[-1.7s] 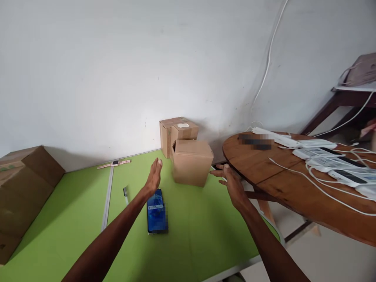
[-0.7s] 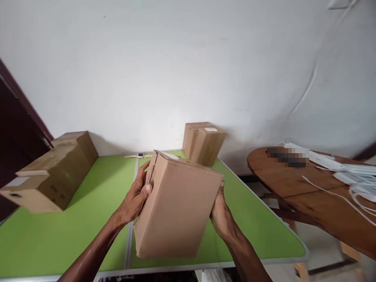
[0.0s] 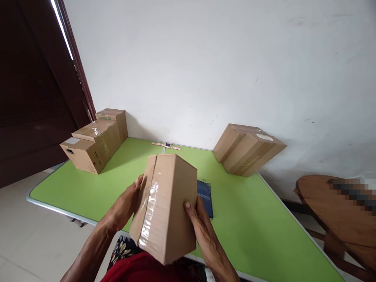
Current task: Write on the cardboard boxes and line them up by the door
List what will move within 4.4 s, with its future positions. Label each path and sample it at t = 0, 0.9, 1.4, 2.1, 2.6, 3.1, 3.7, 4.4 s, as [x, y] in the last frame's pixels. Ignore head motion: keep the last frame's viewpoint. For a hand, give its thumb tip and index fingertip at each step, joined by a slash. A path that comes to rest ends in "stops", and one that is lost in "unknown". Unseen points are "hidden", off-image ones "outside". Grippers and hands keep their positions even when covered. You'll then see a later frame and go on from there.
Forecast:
cardboard box with torn corner: [164, 208] [158, 219] [149, 192] [148, 209] [145, 270] outside outside outside
black and clear pen: [176, 178] [176, 178] [176, 178] [176, 178] [176, 178] [176, 178] [176, 178] [191, 192]
left hand: [138, 176]/[150, 174] [141, 186]/[148, 187] [142, 214]/[151, 213] [129, 175]/[139, 166] [144, 237]/[145, 215] [154, 254]/[151, 235] [154, 259]/[157, 252] outside/[153, 245]

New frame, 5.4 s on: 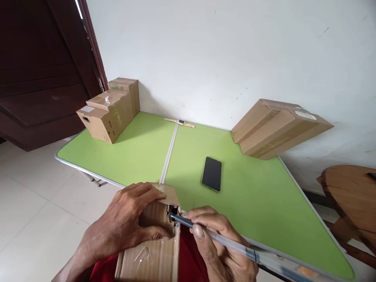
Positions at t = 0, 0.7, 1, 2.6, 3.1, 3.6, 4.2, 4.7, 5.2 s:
cardboard box with torn corner: [150, 239] [153, 228] [154, 226] [142, 233] [149, 233] [149, 230] [149, 229] [152, 219] [153, 180]
black and clear pen: [226, 242] [187, 168] [188, 167] [190, 170] stops
smartphone in clear case: [212, 173] [212, 173] [212, 173] hidden hidden [224, 193] [218, 176] [221, 178] [221, 178]
left hand: [171, 235]/[166, 201] [169, 233]/[164, 199] [169, 231]/[164, 197] [141, 228]/[154, 197] [145, 217]/[157, 199] [144, 216]/[156, 199] [143, 215]/[156, 197] [122, 193]/[125, 175] [129, 219]/[128, 174]
right hand: [198, 222]/[190, 223] [183, 168]/[186, 171] [186, 168]/[191, 170] unknown

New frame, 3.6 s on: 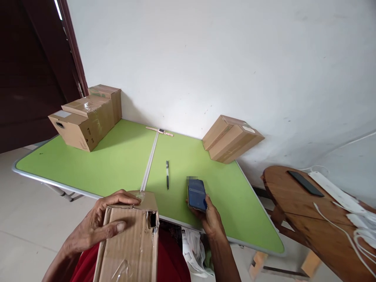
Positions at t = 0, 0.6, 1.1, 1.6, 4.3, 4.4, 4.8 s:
cardboard box with torn corner: [129, 240] [129, 239] [133, 228] [137, 187] hidden hidden hidden
narrow cardboard box with white label and round hole: [237, 143] [237, 143] [237, 143] [237, 143] [237, 143] [240, 143] [238, 156]
smartphone in clear case: [197, 195] [192, 180] stops
left hand: [124, 224]/[137, 205] [123, 223]/[137, 204] [101, 204]/[105, 185] [108, 231]/[108, 183] [238, 148]/[223, 134] [243, 146]/[228, 131] [234, 160]/[223, 138]
right hand: [203, 191]/[199, 194] [196, 178]/[195, 185] [191, 189]/[197, 181] [142, 216]/[140, 189] unknown

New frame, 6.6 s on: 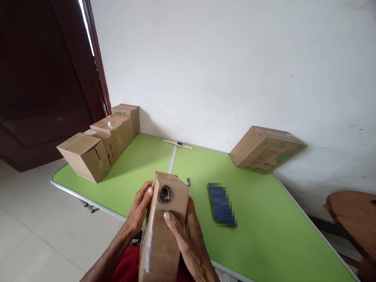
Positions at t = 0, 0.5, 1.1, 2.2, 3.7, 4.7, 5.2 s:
narrow cardboard box with white label and round hole: [164, 227] [160, 235] [161, 234] [162, 241] [160, 232] [156, 242] [147, 255]
black and clear pen: [189, 186] [189, 186] [189, 191] [202, 215] [192, 190] stops
smartphone in clear case: [222, 204] [222, 204] [222, 204] [222, 204] [220, 199] [187, 224] [170, 227]
left hand: [150, 187]/[157, 182] [157, 196]/[155, 177] [159, 193]/[159, 186] [168, 213]/[162, 181] [159, 201]/[153, 180] [166, 208]/[161, 180] [158, 209]/[162, 180]
right hand: [168, 211]/[174, 188] [176, 208]/[165, 201] [191, 198]/[191, 203] [179, 203]/[175, 203] [213, 202]/[226, 203] [212, 224]/[177, 220] [187, 220]/[158, 220]

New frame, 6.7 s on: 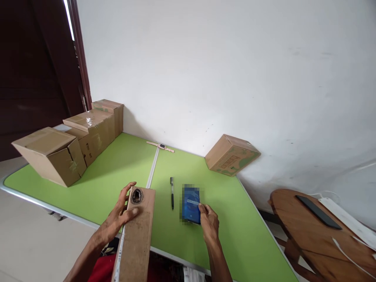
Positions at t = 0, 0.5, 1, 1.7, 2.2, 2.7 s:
narrow cardboard box with white label and round hole: [136, 235] [134, 238] [131, 219] [23, 185] [5, 189] [1, 203]
smartphone in clear case: [192, 204] [190, 205] [184, 214] hidden hidden hidden
left hand: [136, 205]/[134, 183] [124, 200]/[129, 182] [116, 226]/[115, 202] [56, 207]/outside [46, 207]/outside [33, 217]/[20, 228]
right hand: [199, 203]/[197, 208] [189, 206]/[193, 205] [123, 250]/[141, 200] [26, 199]/[51, 167] [20, 207]/[38, 176] unknown

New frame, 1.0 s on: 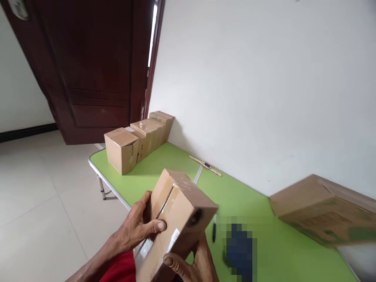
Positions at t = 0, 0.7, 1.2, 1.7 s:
narrow cardboard box with white label and round hole: [175, 223] [102, 162] [95, 161] [91, 169]
left hand: [164, 222]/[160, 201] [114, 185]/[86, 168] [109, 182]/[85, 171] [104, 186]/[95, 190]
right hand: [166, 247]/[184, 211] [103, 172]/[118, 154] [100, 175]/[111, 158] unknown

